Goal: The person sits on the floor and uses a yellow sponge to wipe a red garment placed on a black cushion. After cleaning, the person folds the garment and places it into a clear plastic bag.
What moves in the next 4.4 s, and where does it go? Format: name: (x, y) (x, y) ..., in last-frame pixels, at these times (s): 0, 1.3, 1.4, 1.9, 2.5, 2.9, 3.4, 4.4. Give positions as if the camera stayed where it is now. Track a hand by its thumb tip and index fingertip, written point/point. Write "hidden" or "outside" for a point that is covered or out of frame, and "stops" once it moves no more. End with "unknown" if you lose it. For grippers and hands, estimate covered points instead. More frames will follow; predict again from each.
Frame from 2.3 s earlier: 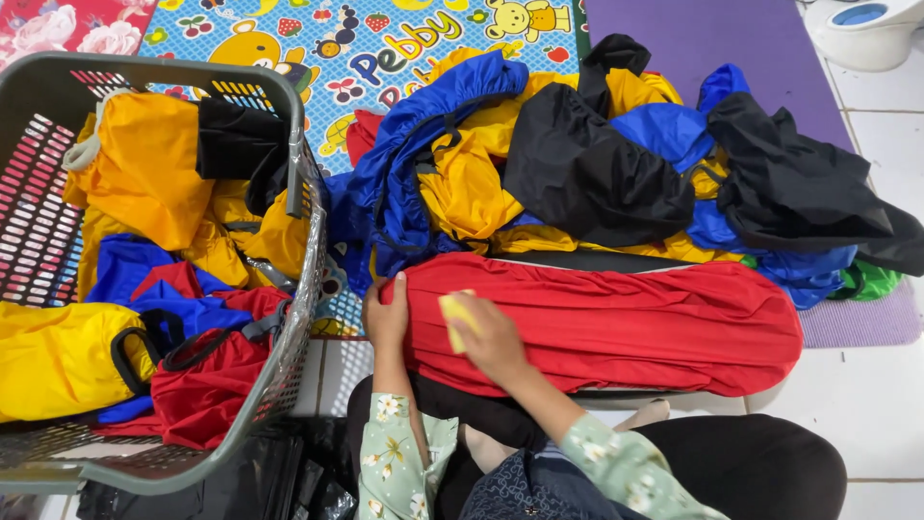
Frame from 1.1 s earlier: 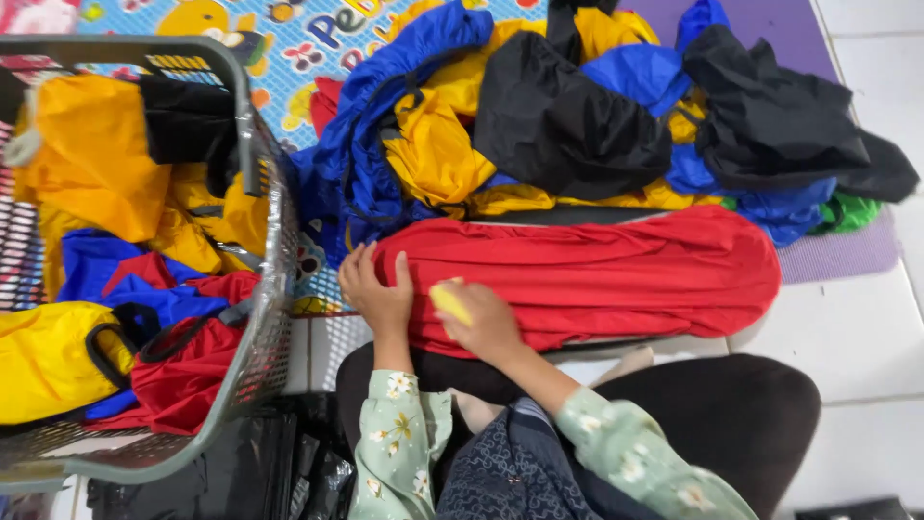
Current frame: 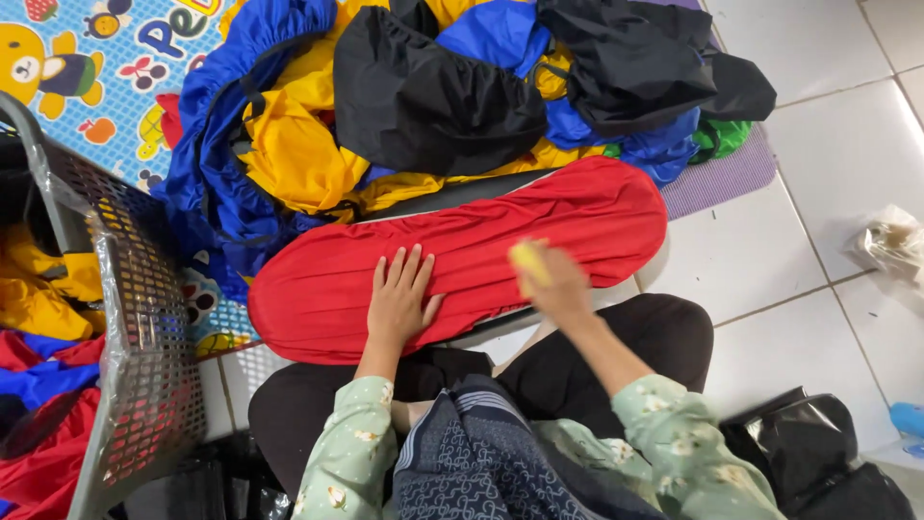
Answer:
yellow sponge: (530, 261) (573, 205) (503, 247) (595, 205) (631, 197) (586, 199) (522, 221) (452, 280)
left hand: (443, 293)/(433, 256) (473, 276)/(462, 251) (481, 259)/(479, 237) (476, 240)/(457, 217) (454, 235)/(454, 228) (450, 232)/(452, 225) (471, 270)/(470, 263) (243, 277)/(276, 282)
right hand: (522, 267)/(534, 248) (565, 217)/(581, 203) (502, 260)/(505, 240) (583, 209)/(620, 177) (610, 204)/(638, 184) (586, 211)/(602, 207) (526, 232)/(539, 226) (449, 285)/(467, 271)

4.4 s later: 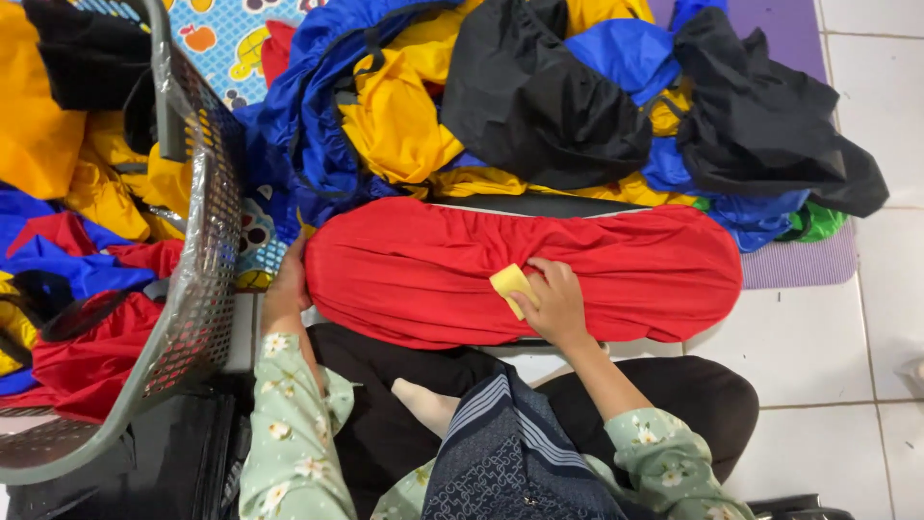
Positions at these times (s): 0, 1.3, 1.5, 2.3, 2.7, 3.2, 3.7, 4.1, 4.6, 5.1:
yellow sponge: (513, 289) (381, 256) (409, 268) (754, 269) (583, 297) (544, 296) (726, 309) (629, 302) stops
red fabric cover with grey trim: (520, 273) (514, 279) (513, 281) (504, 285) (513, 282) (508, 281) (524, 277) (522, 282) stops
left hand: (307, 226)/(333, 238) (316, 220)/(306, 238) (314, 220)/(282, 240) (303, 229)/(281, 251) (447, 311)/(426, 260) (411, 270)/(410, 269) (451, 292)/(428, 271) (309, 260)/(312, 257) (300, 245)/(317, 239) (306, 229)/(305, 248)
right hand: (510, 293)/(529, 283) (388, 259)/(400, 253) (418, 271)/(429, 267) (772, 267)/(770, 288) (575, 304)/(587, 283) (549, 310)/(542, 288) (723, 315)/(734, 307) (636, 318)/(636, 291) (626, 310)/(624, 280) (630, 300)/(627, 285)

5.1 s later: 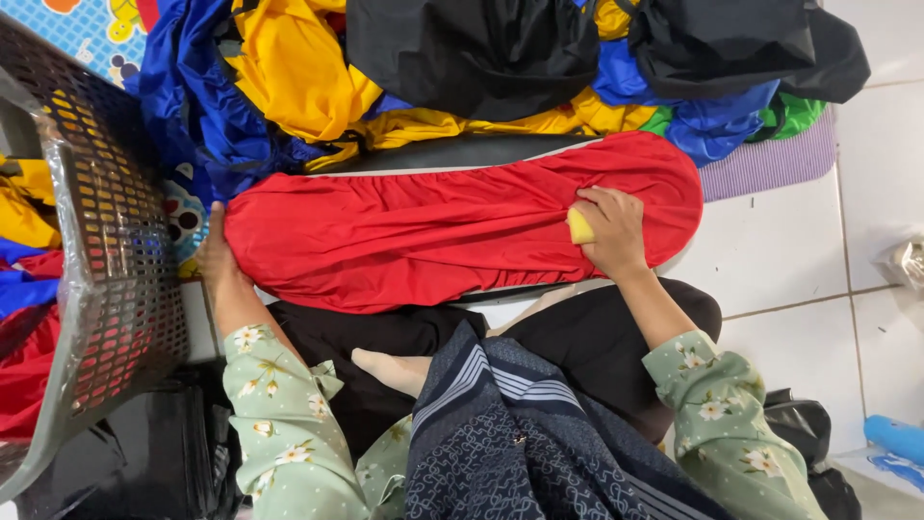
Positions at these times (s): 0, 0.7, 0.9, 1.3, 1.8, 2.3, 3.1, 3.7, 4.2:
yellow sponge: (580, 225) (582, 221) (583, 222) (642, 208) (736, 197) (734, 143) (661, 249) (806, 171) (890, 181)
red fabric cover with grey trim: (462, 227) (474, 229) (491, 226) (503, 225) (526, 216) (495, 257) (462, 199) (467, 206) (494, 139)
left hand: (220, 197)/(231, 217) (231, 224)/(246, 264) (288, 222)/(290, 264) (416, 264)/(396, 248) (396, 280)/(397, 263) (301, 233)/(302, 223) (320, 276)/(327, 262) (150, 248)/(189, 202) (116, 265)/(120, 216)
right hand: (580, 224)/(575, 209) (581, 220)/(579, 205) (581, 220)/(579, 205) (631, 207)/(638, 179) (724, 192)/(754, 183) (718, 171)/(742, 116) (653, 272)/(655, 236) (769, 191)/(794, 177) (844, 166)/(910, 157)

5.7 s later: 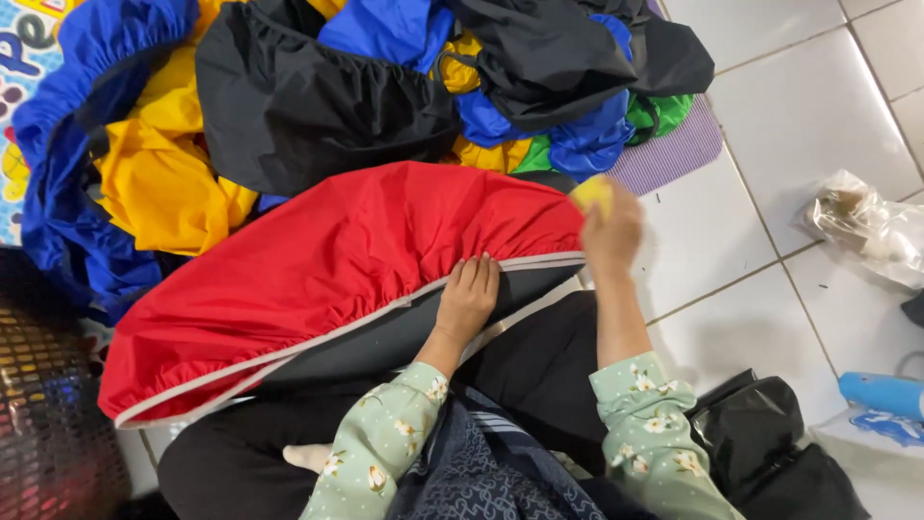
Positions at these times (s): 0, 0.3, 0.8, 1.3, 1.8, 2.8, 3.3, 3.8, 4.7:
yellow sponge: (593, 195) (519, 257) (522, 215) (532, 164) (541, 176) (388, 182) (287, 277) (244, 346) (353, 254)
red fabric cover with grey trim: (346, 263) (360, 262) (366, 265) (366, 264) (369, 263) (365, 271) (353, 272) (351, 273) (324, 288)
left hand: (494, 271)/(495, 262) (503, 291)/(509, 280) (476, 285)/(477, 279) (443, 297)/(449, 287) (445, 289)/(441, 284) (389, 339)/(364, 312) (320, 346)/(222, 325) (303, 343)/(178, 362) (148, 394)/(77, 425)
right hand: (598, 205)/(611, 183) (512, 269)/(525, 242) (526, 223)/(533, 202) (524, 175)/(545, 154) (533, 180)/(552, 160) (383, 191)/(396, 166) (291, 292)/(294, 257) (239, 358)/(230, 335) (357, 255)/(368, 246)

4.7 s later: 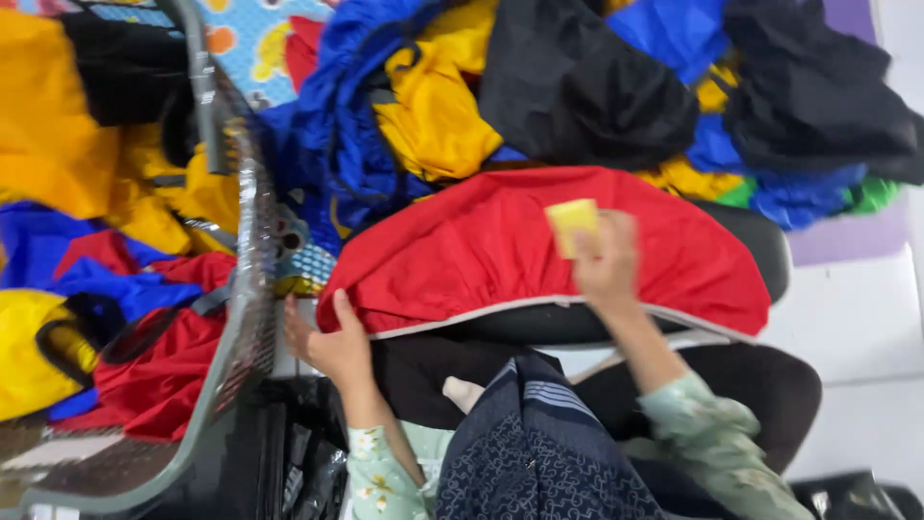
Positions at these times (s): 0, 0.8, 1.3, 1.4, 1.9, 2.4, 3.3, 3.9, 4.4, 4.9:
yellow sponge: (573, 227) (797, 292) (671, 257) (636, 271) (707, 247) (741, 206) (630, 260) (628, 259) (634, 259) (511, 230)
red fabric cover with grey trim: (541, 248) (608, 247) (561, 254) (554, 251) (562, 255) (555, 250) (555, 255) (592, 242) (587, 240) (602, 243)
left hand: (345, 290)/(286, 295) (426, 280)/(381, 291) (688, 340)/(685, 317) (653, 340)/(647, 338) (685, 309)/(710, 280) (675, 296)/(684, 266) (432, 359)/(361, 304) (569, 268)/(555, 255) (611, 299)/(607, 266) (608, 311)/(606, 285)
right hand: (581, 229)/(588, 225) (797, 290)/(799, 294) (669, 266)/(685, 258) (635, 279)/(641, 279) (718, 239)/(699, 236) (734, 207)/(750, 209) (633, 258)/(644, 262) (629, 260)/(640, 263) (633, 256)/(644, 264) (514, 217)/(502, 225)

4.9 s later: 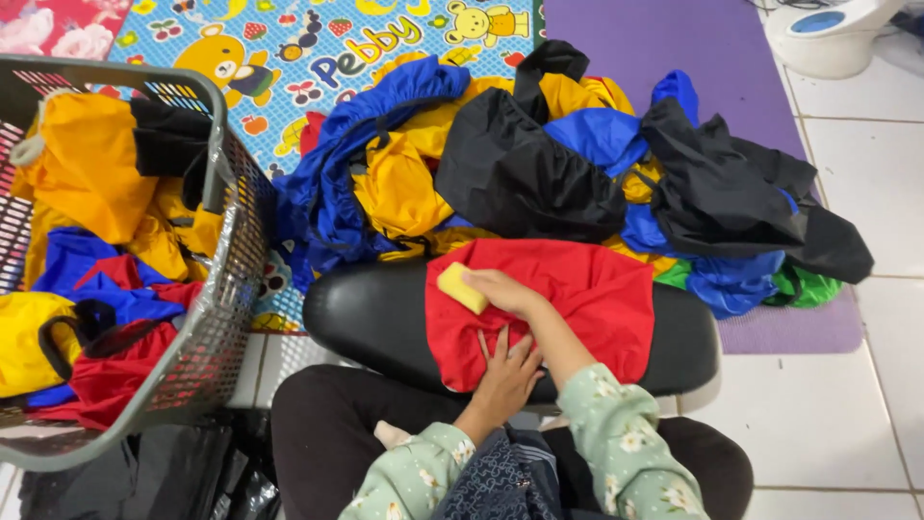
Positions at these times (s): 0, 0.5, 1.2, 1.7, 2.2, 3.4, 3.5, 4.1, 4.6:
yellow sponge: (462, 287) (463, 331) (517, 244) (728, 327) (627, 359) (546, 331) (623, 290) (448, 439) (451, 370)
red fabric cover with grey trim: (541, 306) (534, 302) (535, 302) (532, 304) (523, 308) (512, 315) (515, 318) (481, 333) (498, 335)
left hand: (545, 371)/(544, 345) (539, 361)/(540, 343) (537, 367)/(543, 341) (534, 366)/(542, 336) (579, 359)/(578, 344) (565, 405)/(530, 352) (561, 405)/(530, 355) (445, 365)/(405, 354) (437, 379)/(424, 348)
right hand: (463, 276)/(457, 284) (466, 340)/(477, 322) (509, 254)/(527, 247) (737, 319)/(736, 327) (640, 343)/(613, 351) (550, 340)/(566, 327) (620, 295)/(637, 301) (465, 443)/(468, 431) (446, 384)/(465, 364)

